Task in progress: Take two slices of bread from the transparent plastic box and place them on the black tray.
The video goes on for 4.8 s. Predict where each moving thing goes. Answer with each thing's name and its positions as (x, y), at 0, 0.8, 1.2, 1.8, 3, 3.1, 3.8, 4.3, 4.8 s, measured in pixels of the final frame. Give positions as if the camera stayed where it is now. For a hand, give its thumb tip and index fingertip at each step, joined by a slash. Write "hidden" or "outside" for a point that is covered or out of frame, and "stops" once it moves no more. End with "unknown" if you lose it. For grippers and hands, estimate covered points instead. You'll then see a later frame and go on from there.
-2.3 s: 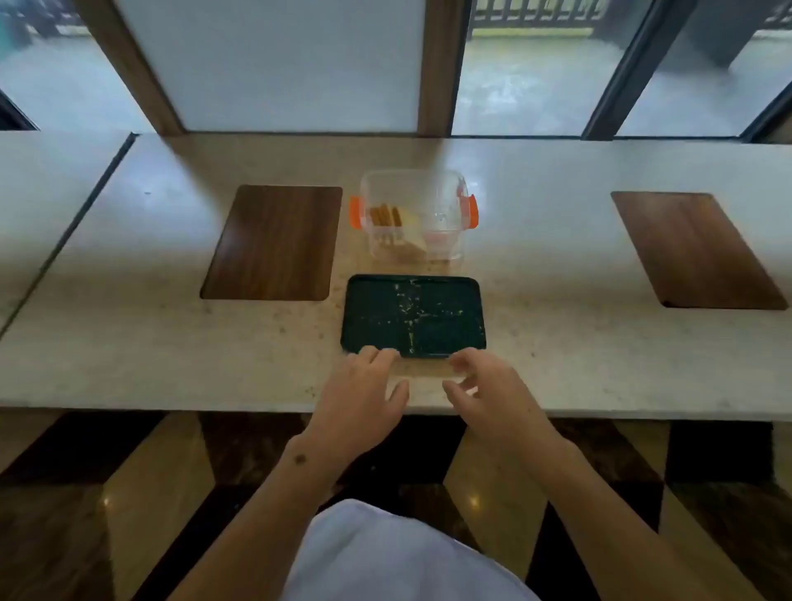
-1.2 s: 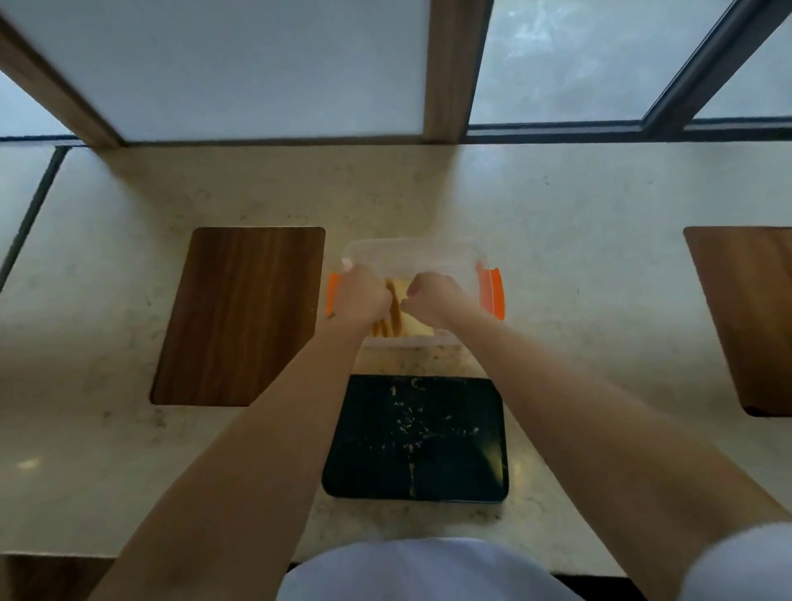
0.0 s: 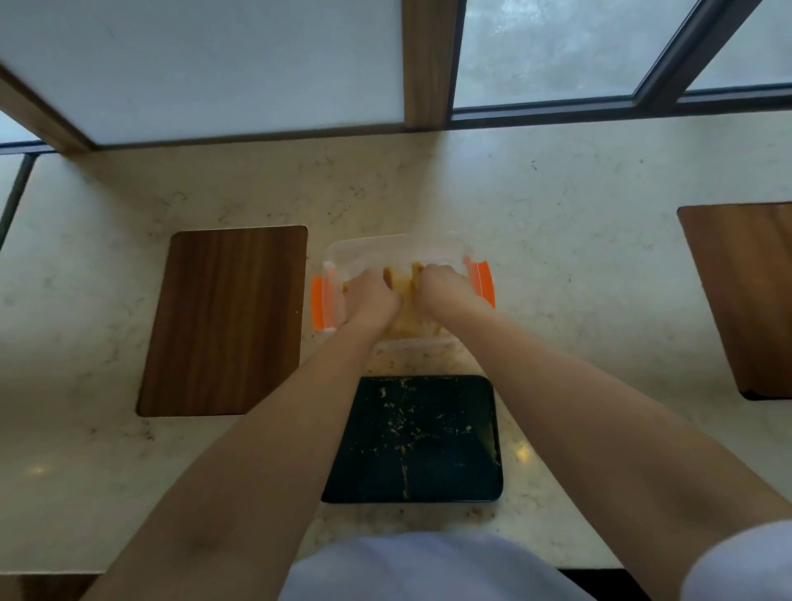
pale bread slice: (418, 301) (400, 431) (360, 425) (348, 413) (350, 407) stops
bread slice with browned side: (394, 304) (314, 460) (287, 468) (290, 454) (330, 461) (339, 464) (355, 470) (346, 473) (359, 468)
left hand: (389, 297)/(393, 297) (302, 458)/(290, 437) (280, 461)/(263, 442) (281, 455)/(273, 433) (324, 458)/(325, 438) (336, 461)/(342, 443) (337, 463)/(335, 441) (337, 459)/(336, 443) (327, 466)/(327, 437)
right hand: (430, 292)/(424, 286) (406, 420)/(406, 414) (363, 401)/(368, 397) (352, 432)/(366, 388) (359, 445)/(362, 401) (360, 448)/(360, 408) (375, 456)/(378, 448) (345, 504)/(352, 485) (387, 474)/(389, 445)

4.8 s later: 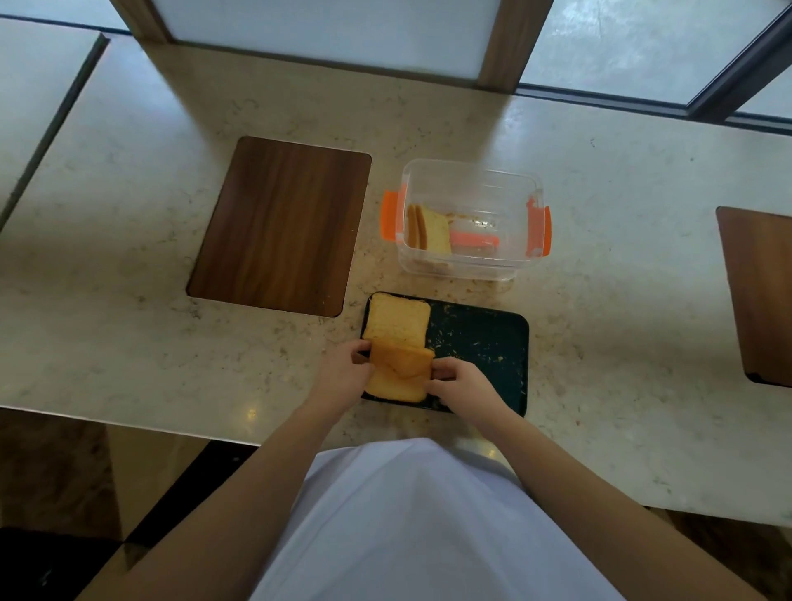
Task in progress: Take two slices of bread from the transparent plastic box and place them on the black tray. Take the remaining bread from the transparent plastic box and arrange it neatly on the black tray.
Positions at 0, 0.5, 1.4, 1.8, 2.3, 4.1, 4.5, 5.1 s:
pale bread slice: (434, 232) (434, 232) (434, 232) (434, 232) (434, 232) (445, 237) (450, 234) (468, 232)
pale bread slice: (413, 228) (413, 228) (413, 228) (413, 228) (413, 228) hidden hidden (434, 252)
left hand: (370, 364)/(372, 341) (367, 366)/(363, 354) (382, 361)/(392, 340) (387, 362)/(389, 353) (395, 365)/(400, 326) unknown
right hand: (424, 381)/(425, 360) (413, 385)/(421, 360) (419, 370)/(417, 353) (417, 366)/(419, 359) (415, 359)/(412, 326) (441, 238)/(454, 239) (433, 230)/(446, 238) (461, 228)/(468, 234)

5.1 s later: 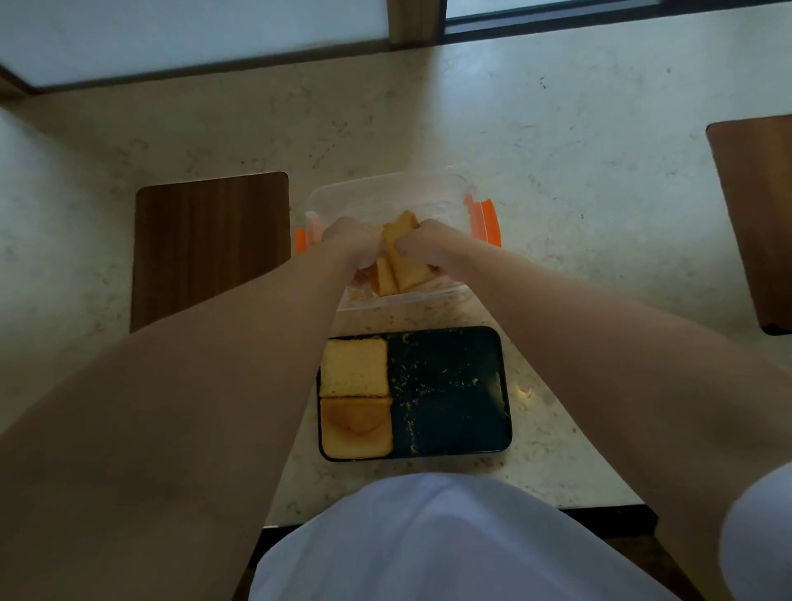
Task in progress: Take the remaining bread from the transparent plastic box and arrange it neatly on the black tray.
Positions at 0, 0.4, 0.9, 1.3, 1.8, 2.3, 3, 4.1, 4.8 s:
pale bread slice: (406, 250) (408, 235) (423, 401) (467, 458) (459, 411) (470, 414) stops
pale bread slice: (382, 270) (380, 249) (368, 334) (371, 427) (378, 419) (381, 422) (383, 424) (468, 411) (468, 419)
left hand: (382, 251)/(373, 257) (368, 215)/(377, 229) (368, 341)/(365, 335) (358, 426)/(355, 411) (368, 423)/(362, 408) (369, 425)/(366, 412) (372, 423)/(370, 416) (450, 417)/(449, 411) (450, 426)/(443, 425)
right hand: (398, 246)/(408, 249) (414, 216)/(416, 219) (434, 339)/(443, 321) (481, 419)/(489, 417) (470, 383)/(472, 382) (460, 398)/(464, 399) (466, 390)/(464, 390) (470, 391)/(474, 380) (508, 422)/(501, 396)

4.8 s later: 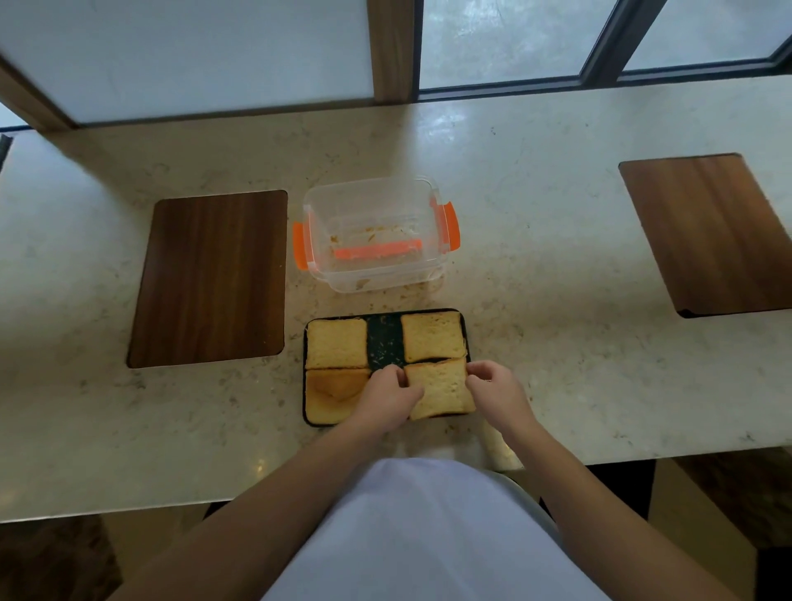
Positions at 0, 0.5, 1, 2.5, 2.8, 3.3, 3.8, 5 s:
pale bread slice: (337, 343) (337, 343) (337, 343) (346, 345) (347, 344) (357, 341) (360, 342) (352, 342)
bread slice with browned side: (335, 395) (335, 395) (335, 395) (351, 398) (351, 397) (364, 396) (369, 396) (361, 397)
pale bread slice: (438, 388) (434, 387) (434, 385) (460, 377) stops
left hand: (421, 385)/(414, 384) (420, 388)/(419, 388) (413, 377)/(414, 370) (334, 362)/(321, 353) (337, 362)/(320, 353) (348, 360)/(335, 353) (348, 370)/(340, 359) (341, 361)/(337, 354)
right hand: (470, 380)/(465, 364) (459, 389)/(461, 385) (456, 380)/(457, 381) (373, 369)/(384, 351) (369, 366)/(382, 350) (379, 363)/(390, 348) (384, 362)/(395, 348) (372, 360)/(383, 346)

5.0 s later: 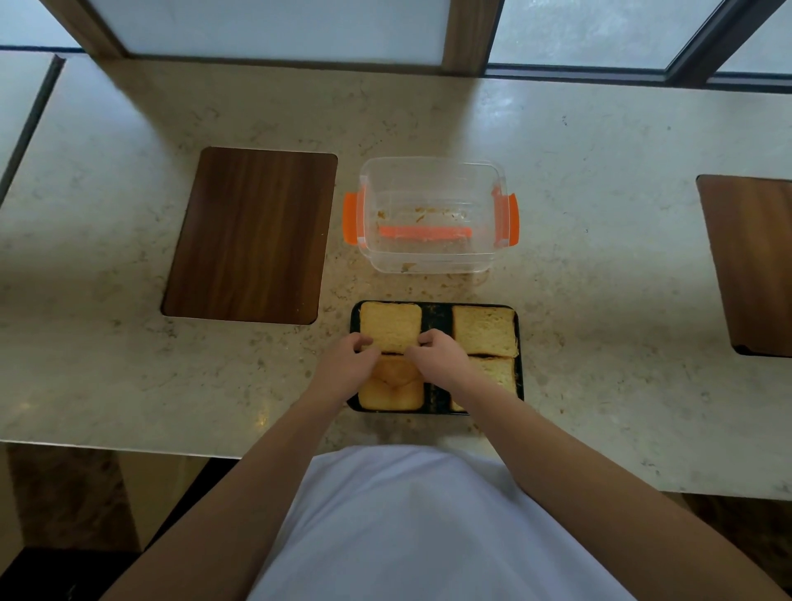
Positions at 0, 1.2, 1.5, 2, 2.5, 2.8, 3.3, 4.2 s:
pale bread slice: (484, 331) (491, 329) (492, 329) (482, 328) (461, 328) (463, 326) (474, 330) (473, 332)
pale bread slice: (493, 378) (484, 387) (483, 388) (476, 387) (459, 387) (462, 386) (472, 387) (471, 387)
left hand: (376, 344)/(371, 335) (478, 347)/(459, 326) (478, 351)/(460, 328) (473, 347)/(454, 330) (454, 344)/(441, 331) (458, 345)/(445, 333) (470, 343)/(468, 342) (360, 352)/(346, 338)
right hand: (408, 348)/(418, 334) (504, 349)/(515, 336) (500, 351)/(511, 338) (494, 350)/(509, 334) (474, 349)/(486, 336) (478, 349)/(489, 336) (488, 350)/(497, 342) (505, 368)/(510, 360)

